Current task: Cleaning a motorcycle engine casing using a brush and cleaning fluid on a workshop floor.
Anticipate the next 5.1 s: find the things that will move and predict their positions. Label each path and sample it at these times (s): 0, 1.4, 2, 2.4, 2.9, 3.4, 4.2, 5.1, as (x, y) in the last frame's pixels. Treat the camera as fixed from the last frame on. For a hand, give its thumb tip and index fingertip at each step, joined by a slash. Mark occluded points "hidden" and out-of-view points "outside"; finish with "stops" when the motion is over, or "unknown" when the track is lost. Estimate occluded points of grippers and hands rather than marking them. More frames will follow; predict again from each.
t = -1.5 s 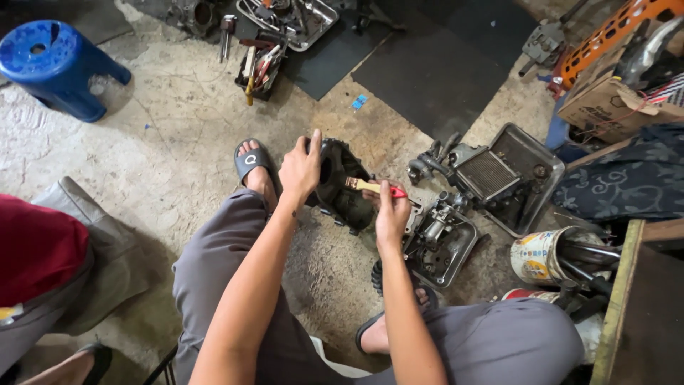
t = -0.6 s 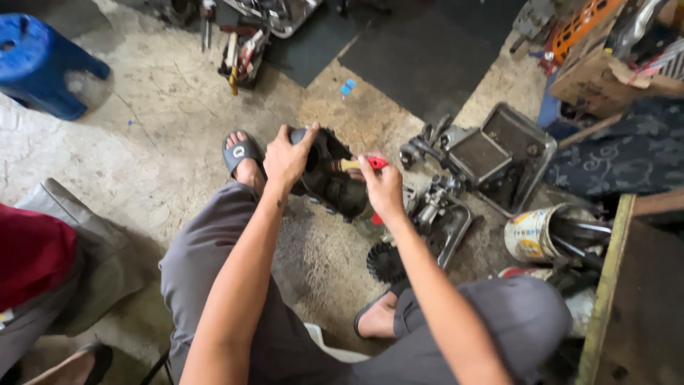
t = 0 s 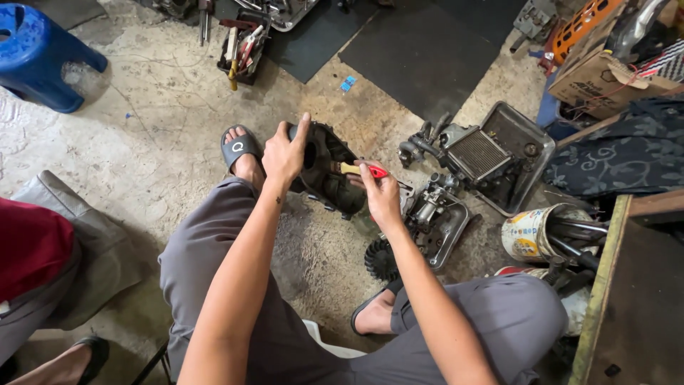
black engine casing: (328, 171) (327, 171) (378, 178) (331, 175) (329, 175) (344, 181) (338, 183) (334, 189)
wooden brush with red handle tip: (359, 170) (357, 173) (406, 183) (362, 179) (360, 177) (380, 181) (393, 194) (388, 188)
left hand: (307, 115)/(297, 132) (310, 117)/(301, 133) (355, 129)/(344, 142) (311, 125)/(300, 136) (314, 123)/(302, 137) (340, 148)/(314, 144) (336, 169)/(312, 153) (337, 167)/(309, 157)
right hand: (362, 165)/(355, 163) (357, 173)/(352, 167) (402, 179)/(401, 181) (364, 175)/(358, 173) (365, 172)/(358, 173) (378, 174)/(373, 174) (391, 201)/(388, 194) (382, 189)/(379, 185)

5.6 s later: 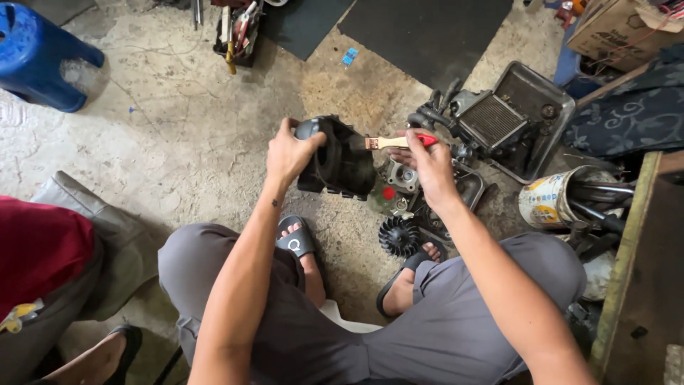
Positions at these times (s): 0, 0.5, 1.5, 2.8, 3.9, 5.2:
black engine casing: (338, 159) (340, 160) (336, 160) (325, 158) (326, 148) (329, 153)
wooden brush with red handle tip: (399, 141) (372, 145) (372, 149) (383, 157) (379, 147) (370, 156)
left hand: (327, 137)/(303, 127) (328, 129)/(307, 129) (325, 118)/(310, 127) (294, 130)/(279, 129) (299, 107)/(284, 118) (302, 108)/(294, 117)
right hand: (410, 133)/(401, 133) (379, 144)/(374, 141) (371, 162)/(367, 152) (381, 165)/(381, 160) (383, 143)/(386, 154) (371, 148)/(369, 154)

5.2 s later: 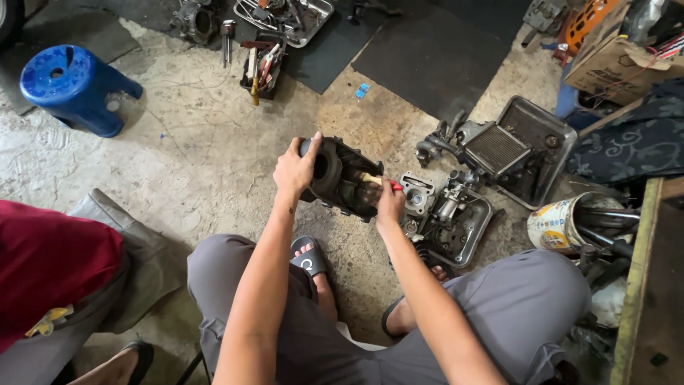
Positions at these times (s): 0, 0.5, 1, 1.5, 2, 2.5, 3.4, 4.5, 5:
wooden brush with red handle tip: (379, 182) (374, 181) (373, 179) (359, 180) (356, 182) (365, 173) (382, 177) (358, 182) (364, 187)
right hand: (381, 174)/(379, 180) (375, 175)/(374, 182) (371, 174)/(367, 179) (361, 175)/(356, 180) (353, 180)/(349, 173) (362, 171)/(359, 165) (386, 174)/(380, 174) (357, 182)/(351, 179) (359, 186)/(358, 187)

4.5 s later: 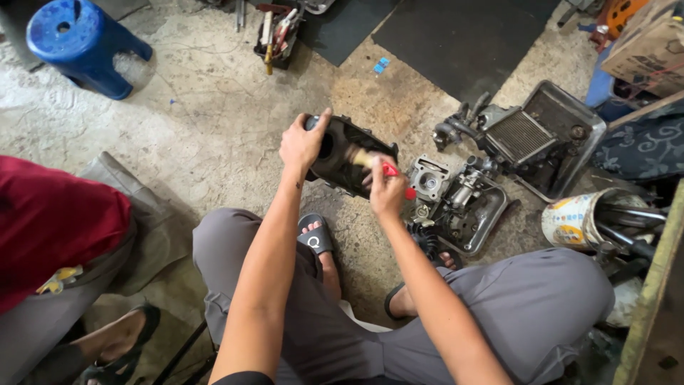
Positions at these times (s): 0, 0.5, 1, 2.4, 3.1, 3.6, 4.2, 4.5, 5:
wooden brush with red handle tip: (373, 161) (379, 167) (366, 178) (368, 183) (370, 183) (376, 182) (381, 175) (368, 177) (372, 175)
right hand: (372, 161)/(366, 158) (374, 165)/(373, 167) (365, 175)/(361, 179) (369, 175)/(366, 183) (379, 175)/(371, 179) (380, 177)/(372, 179) (388, 169)/(377, 173) (370, 171)/(362, 173) (380, 168)/(369, 172)

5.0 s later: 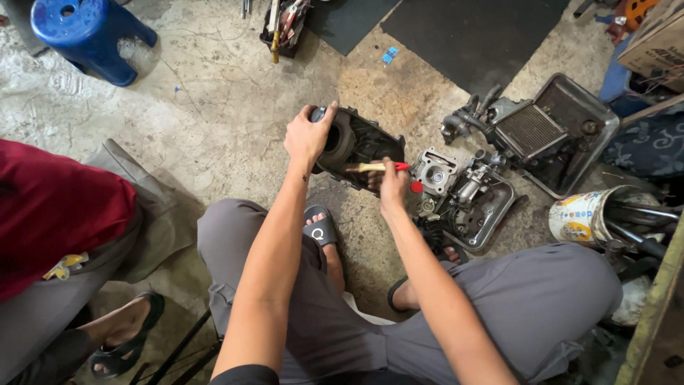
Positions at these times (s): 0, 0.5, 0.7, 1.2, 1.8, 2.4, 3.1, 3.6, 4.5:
wooden brush with red handle tip: (377, 167) (375, 171) (377, 176) (370, 179) (384, 164) (380, 163) (388, 162) (381, 147) (382, 146)
right hand: (385, 160)/(374, 163) (379, 163)/(369, 167) (385, 169)/(374, 172) (382, 173)/(371, 175) (394, 159)/(382, 159) (387, 157)/(377, 158) (391, 152)/(383, 158) (388, 143)/(380, 143) (389, 144)/(382, 143)

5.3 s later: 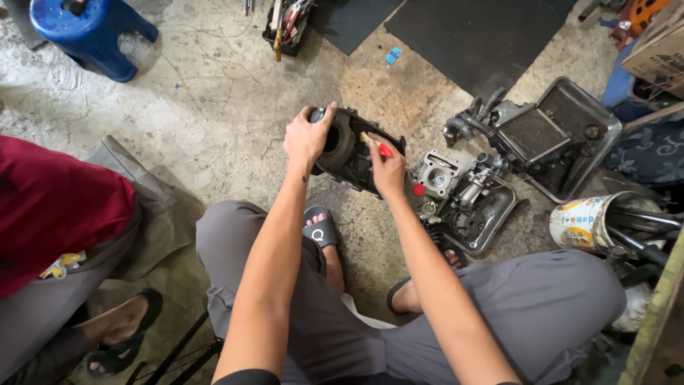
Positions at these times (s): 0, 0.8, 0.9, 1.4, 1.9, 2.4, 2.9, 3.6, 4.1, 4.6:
wooden brush with red handle tip: (375, 144) (382, 147) (388, 143) (394, 149) (393, 146) (381, 149) (387, 153) (386, 155) (410, 152) (401, 152)
right hand: (372, 143)/(370, 138) (381, 142)/(378, 142) (384, 142)/(385, 139) (390, 144)/(388, 142) (385, 140)/(382, 147) (377, 143)/(377, 153) (384, 145)/(382, 152) (385, 146)/(382, 155) (405, 145)/(399, 154) (398, 143)/(393, 153)

